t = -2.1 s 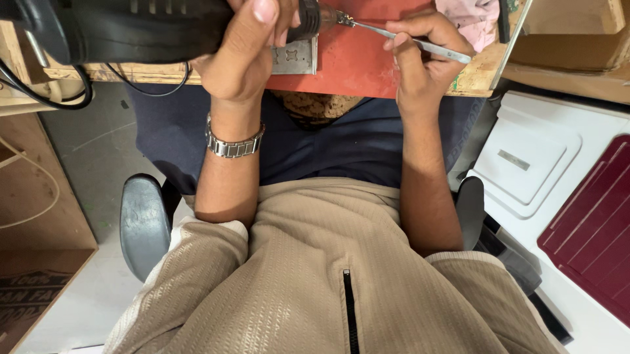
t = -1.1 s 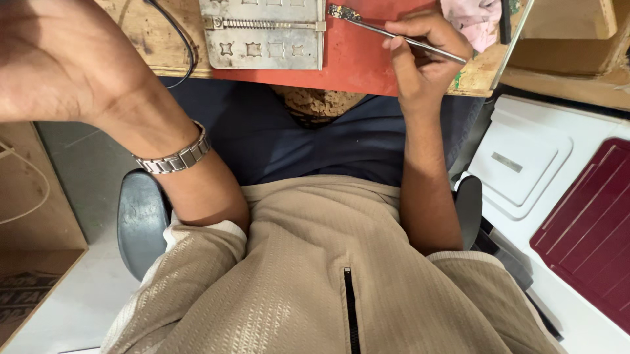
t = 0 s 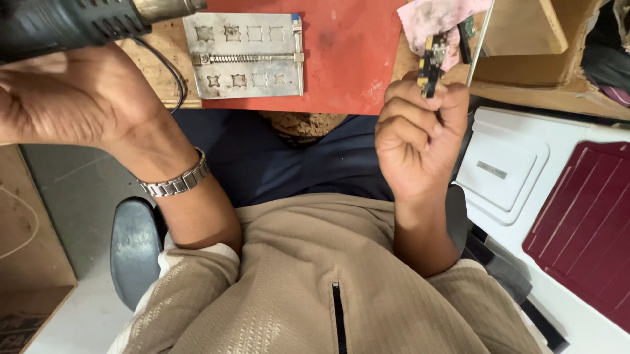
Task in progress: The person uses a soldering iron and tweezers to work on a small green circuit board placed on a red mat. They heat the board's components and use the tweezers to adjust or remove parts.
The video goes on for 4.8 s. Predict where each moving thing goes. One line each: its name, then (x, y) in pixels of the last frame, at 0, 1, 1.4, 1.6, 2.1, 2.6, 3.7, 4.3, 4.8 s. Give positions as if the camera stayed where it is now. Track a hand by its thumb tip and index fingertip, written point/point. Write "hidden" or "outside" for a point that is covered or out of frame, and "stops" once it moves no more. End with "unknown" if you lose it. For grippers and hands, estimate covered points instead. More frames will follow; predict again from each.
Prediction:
black hot air gun: (69, 24) (101, 36) (98, 40) (100, 40) (102, 44) (108, 45) (110, 30) hidden hidden
silver tweezers: (410, 86) (459, 201) (425, 191) (421, 194) (462, 180) (455, 181) (421, 122) (335, 154) (387, 88)
small black and gold circuit board: (431, 65) (386, 122) (375, 118) (375, 117) (375, 118) (366, 127) hidden hidden hidden
left hand: outside/(30, 95) (28, 38)/outside (15, 39)/outside (8, 42)/outside outside outside outside unknown
right hand: (446, 91)/(443, 100) (450, 201)/(465, 190) (429, 187)/(441, 191) (411, 186)/(428, 195) (463, 182)/(475, 169) (455, 184)/(461, 165) (395, 110)/(401, 102) (303, 136)/(300, 133) (358, 86)/(363, 96)

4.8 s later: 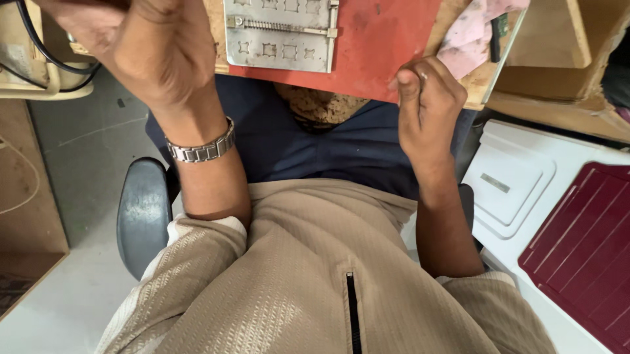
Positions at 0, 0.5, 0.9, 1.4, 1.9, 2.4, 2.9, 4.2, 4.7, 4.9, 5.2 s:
black hot air gun: hidden (24, 17) (53, 7) (53, 12) (113, 2) (114, 3) (110, 3) (16, 6) hidden hidden hidden
silver tweezers: (422, 76) (373, 88) (411, 45) (449, 46) (413, 33) (404, 49) (405, 42) hidden hidden hidden hidden
left hand: outside outside outside (141, 29)/outside (162, 26)/outside (158, 29)/outside (161, 25)/outside (49, 30)/(58, 17) outside outside (26, 8)/(37, 10)
right hand: (395, 70)/(395, 83) (340, 98)/(362, 74) (379, 37)/(384, 28) (502, 41)/(430, 35) (410, 19)/(406, 23) (405, 40)/(399, 39) (406, 31)/(403, 33) unknown

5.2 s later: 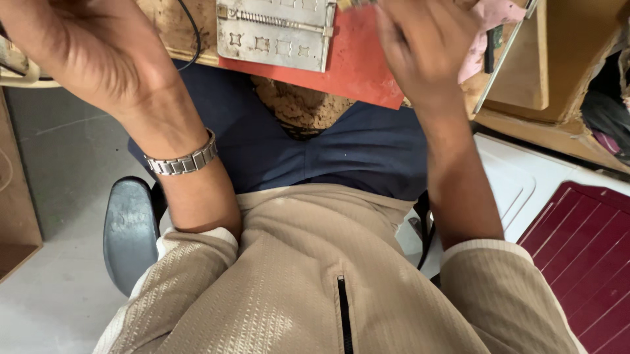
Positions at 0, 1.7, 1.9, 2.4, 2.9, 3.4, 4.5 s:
silver tweezers: hidden hidden hidden hidden (491, 61) hidden (488, 89)
small green forked circuit board: (497, 36) (497, 36) (497, 36) (497, 36) (485, 51) (475, 32) (371, 43)
pink cloth: (489, 25) (456, 55) hidden hidden hidden hidden hidden
right hand: (402, 19)/(405, 19) (485, 46)/(508, 49) unknown

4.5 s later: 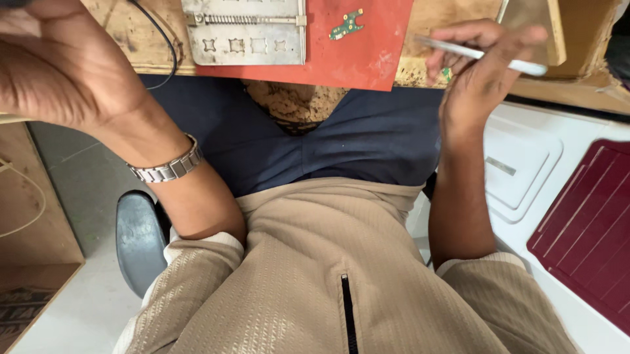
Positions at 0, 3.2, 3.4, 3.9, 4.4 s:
silver tweezers: (480, 55) (425, 2) stops
small green forked circuit board: (346, 26) (346, 26) (346, 26) (346, 26) (341, 8)
black-handled tweezers: hidden hidden outside outside (388, 58)
right hand: (518, 40)/(449, 42) outside outside (467, 28)/(458, 8) (395, 62)/(403, 61)

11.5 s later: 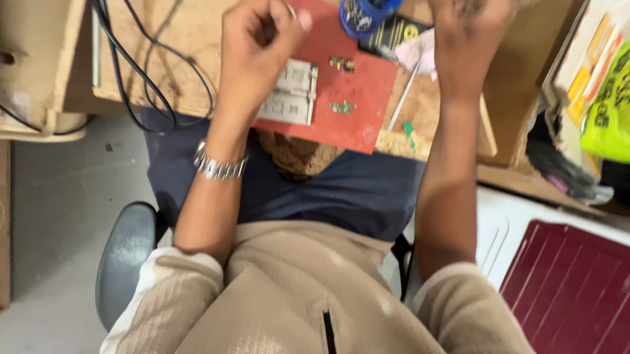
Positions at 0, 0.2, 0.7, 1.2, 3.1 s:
silver tweezers: (404, 96) (404, 96) (404, 96) (404, 96) (379, 83)
left hand: (313, 24)/(287, 48) (305, 46)/(276, 61) (252, 93)/(238, 97) (207, 149)/(204, 143) (73, 65)/(103, 64)

